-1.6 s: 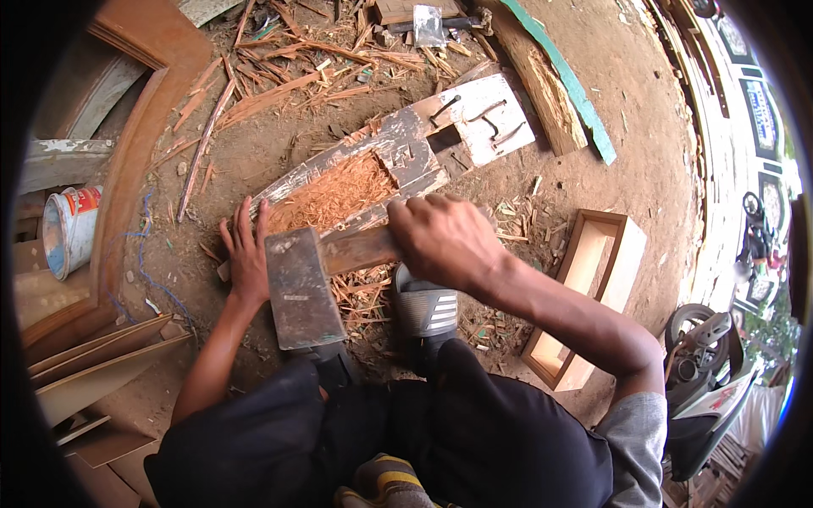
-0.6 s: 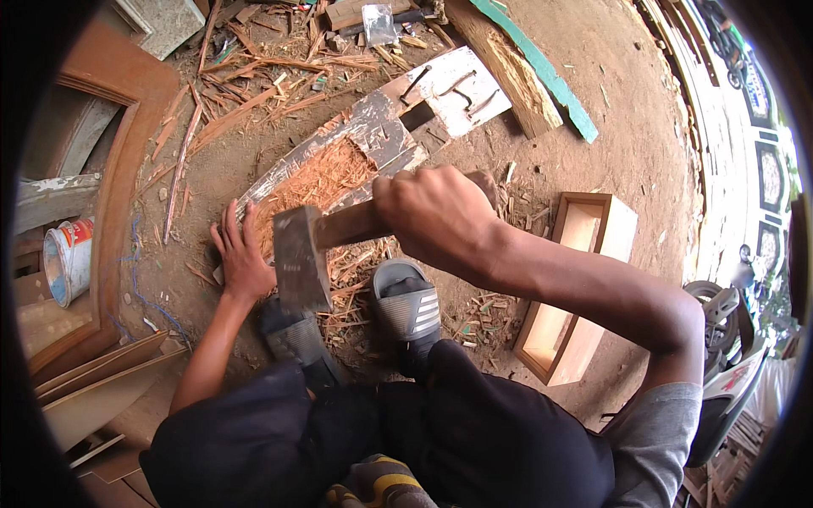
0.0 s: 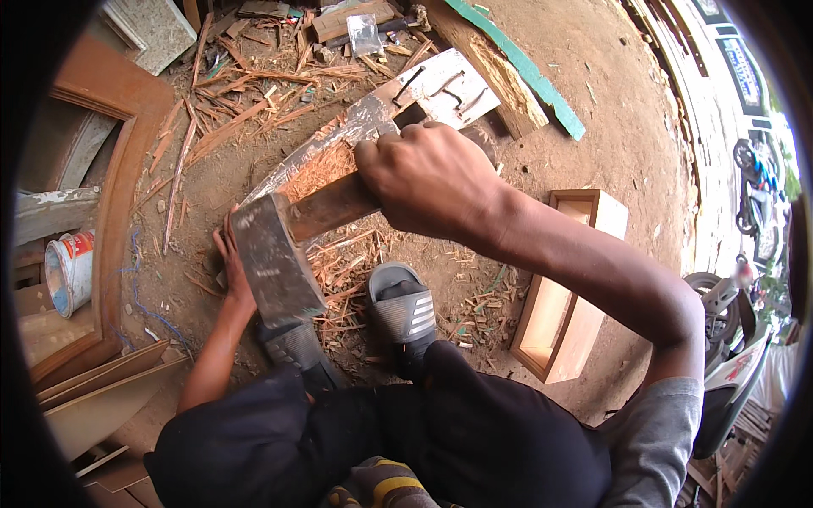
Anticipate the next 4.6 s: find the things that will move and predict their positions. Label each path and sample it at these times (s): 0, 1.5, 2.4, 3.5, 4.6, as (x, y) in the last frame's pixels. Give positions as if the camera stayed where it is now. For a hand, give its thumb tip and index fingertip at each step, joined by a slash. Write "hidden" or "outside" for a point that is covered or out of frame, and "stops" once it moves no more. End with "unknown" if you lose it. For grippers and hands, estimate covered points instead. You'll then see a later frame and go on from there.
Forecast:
hatchet with wooden handle: (311, 218) outside hidden (417, 86) hidden
chipped painted wooden plank: (358, 150) (346, 170) stops
left hand: (288, 261)/(254, 210) (313, 258)/(273, 188) (309, 263)/(271, 192) (304, 263)/(268, 194) (305, 266)/(265, 197)
right hand: (390, 173)/(394, 168) (383, 81)/(431, 98) unknown

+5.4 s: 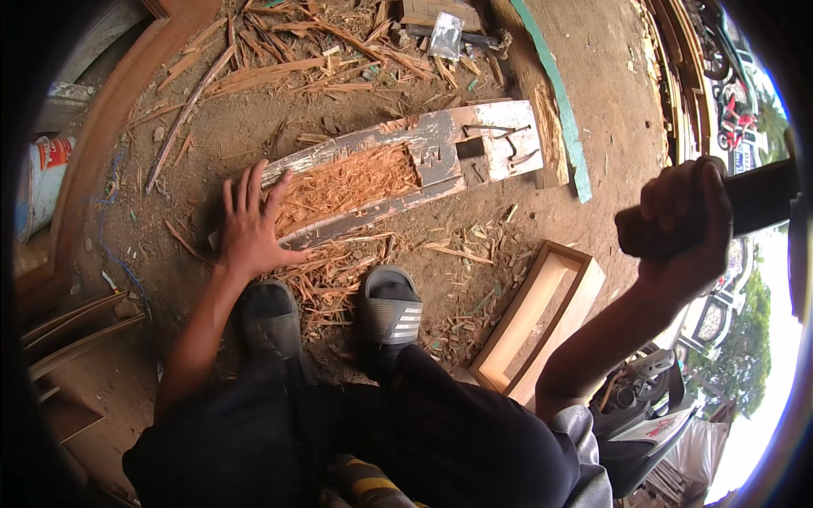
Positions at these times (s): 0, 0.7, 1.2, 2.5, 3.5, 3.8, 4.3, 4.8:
hatchet with wooden handle: (762, 197) (737, 208) (598, 142) (527, 203) (647, 162) (745, 208) (608, 194) (526, 165)
right hand: (707, 163)/(692, 187) (684, 188)/(676, 191) (555, 188)/(547, 195) (503, 235)/(504, 247) (614, 175)/(616, 185) (688, 172)/(680, 177) (584, 211)/(585, 220) (507, 196)/(509, 209)

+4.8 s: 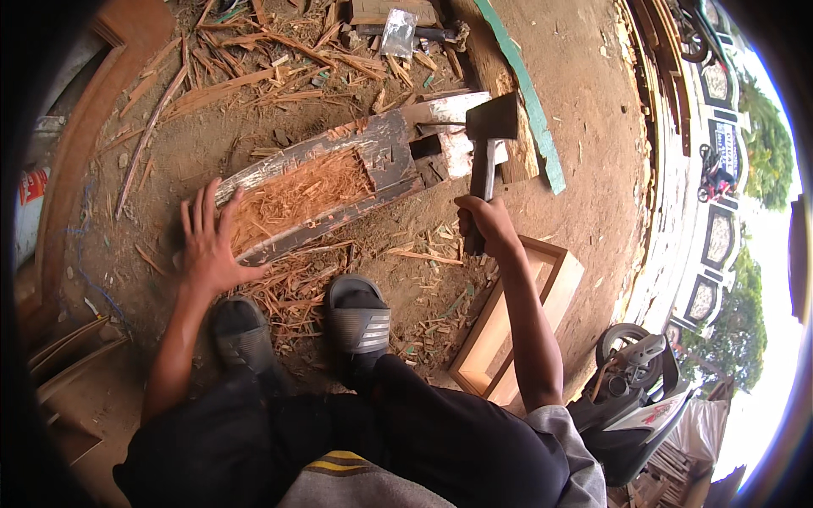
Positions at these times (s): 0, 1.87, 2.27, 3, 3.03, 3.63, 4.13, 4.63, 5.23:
hatchet with wooden handle: (484, 159) (450, 292) (445, 294) (445, 294) (445, 294) (445, 294) (445, 294) (445, 294) (442, 286)
chipped painted wooden plank: (346, 180) (320, 164) (320, 164) (322, 157) (321, 149) (328, 155) (342, 152) stops
right hand: (468, 193)/(472, 207) (434, 305)/(417, 312) (464, 312)/(470, 314) (450, 207)/(468, 177) (434, 223)/(447, 199) outside outside (354, 319)/(360, 313) (416, 297)/(429, 298)

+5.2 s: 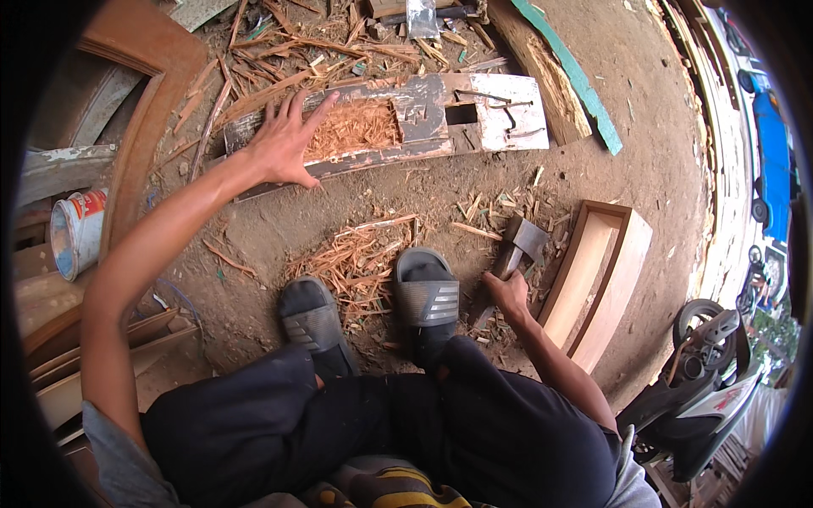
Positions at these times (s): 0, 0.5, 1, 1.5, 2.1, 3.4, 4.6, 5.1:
hatchet with wooden handle: (511, 260) (514, 262) (511, 264) (511, 262) (512, 262) (518, 260) (525, 153) (515, 155)
chipped painted wooden plank: (385, 123) (390, 135) (418, 142) stops
rusty nail: hidden hidden hidden hidden (451, 163) (475, 144) (472, 133) (471, 134)
left hand: (311, 185)/(333, 92) (335, 213)/(358, 153) (413, 204)/(431, 190) (428, 202)/(425, 206) (442, 161)/(436, 168) (470, 142)/(450, 135) (469, 146)/(453, 140) (465, 149)/(450, 143)
right hand: (487, 275)/(501, 276) (492, 276)/(495, 278) (487, 276)/(496, 273) (490, 276)/(497, 276) (488, 274)/(497, 271) (501, 268)/(494, 272) (495, 177)/(507, 182) (491, 177)/(503, 182)

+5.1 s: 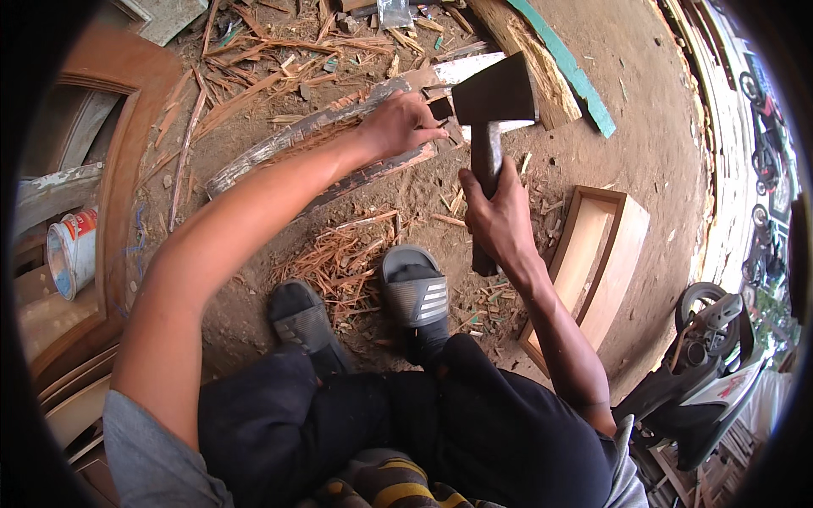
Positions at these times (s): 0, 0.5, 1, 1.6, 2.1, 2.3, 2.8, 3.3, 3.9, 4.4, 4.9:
hatchet with wooden handle: (485, 144) (542, 113) (517, 118) (484, 174) (481, 230) (479, 253) (472, 255) (472, 252) (475, 245) (473, 246) (491, 228)
chipped painted wooden plank: (346, 127) (371, 148) (365, 143) (362, 145) (357, 146) (363, 142) stops
rusty nail: (443, 123) (434, 132) (434, 132) hidden hidden hidden hidden hidden (444, 98) (452, 106) (452, 103)
left hand: (442, 138)/(426, 133) (375, 176)/(376, 84) (342, 200)/(332, 103) (343, 200)/(331, 102) (342, 199)/(337, 103) (395, 172)/(413, 149) (522, 172)/(527, 171) (529, 171)/(528, 172) (443, 104)/(435, 85) (455, 113)/(450, 103) (451, 114)/(446, 99)
right hand: (465, 167)/(481, 171) (505, 133)/(511, 134) (497, 138)/(499, 152) (464, 185)/(473, 198) (465, 242)/(473, 251) (459, 264)/(465, 274) (456, 273)/(464, 281) (458, 271)/(465, 280) (459, 261)/(464, 272) (458, 256)/(457, 265) (477, 241)/(482, 252)

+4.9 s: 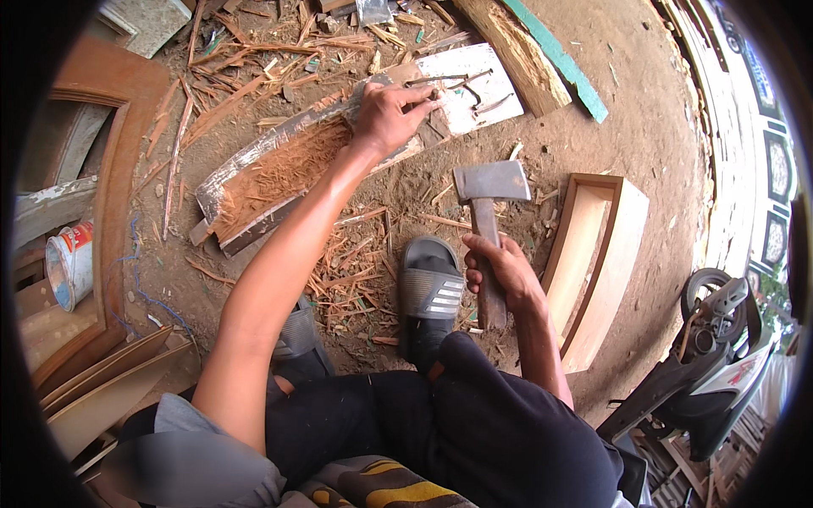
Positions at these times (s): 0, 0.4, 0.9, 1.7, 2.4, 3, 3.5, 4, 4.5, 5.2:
hatchet with wooden handle: (484, 220) (558, 130) (545, 117) (492, 125) (569, 51) (520, 88) (496, 123) (501, 125) (552, 103) (522, 105)
rusty nail: (436, 94) (435, 96) (433, 99) (439, 105) (436, 107) (437, 99) (443, 112) (445, 113) (446, 112) (429, 119)
left hand: (436, 107)/(431, 92) (436, 111)/(431, 97) (436, 112)/(431, 99) (437, 114)/(431, 109) (438, 119)/(432, 115) (444, 115)/(435, 110) (441, 122)/(438, 125) (442, 123)/(435, 126) (444, 122)/(440, 124) (333, 204)/(314, 104)
right hand: (469, 234)/(476, 245) (534, 149)/(538, 167) (518, 136)/(525, 159) (473, 150)/(486, 156) (532, 63)/(536, 89) (500, 107)/(510, 130) (481, 139)/(491, 153) (472, 148)/(480, 157) (514, 118)/(508, 133) (488, 123)/(491, 138)

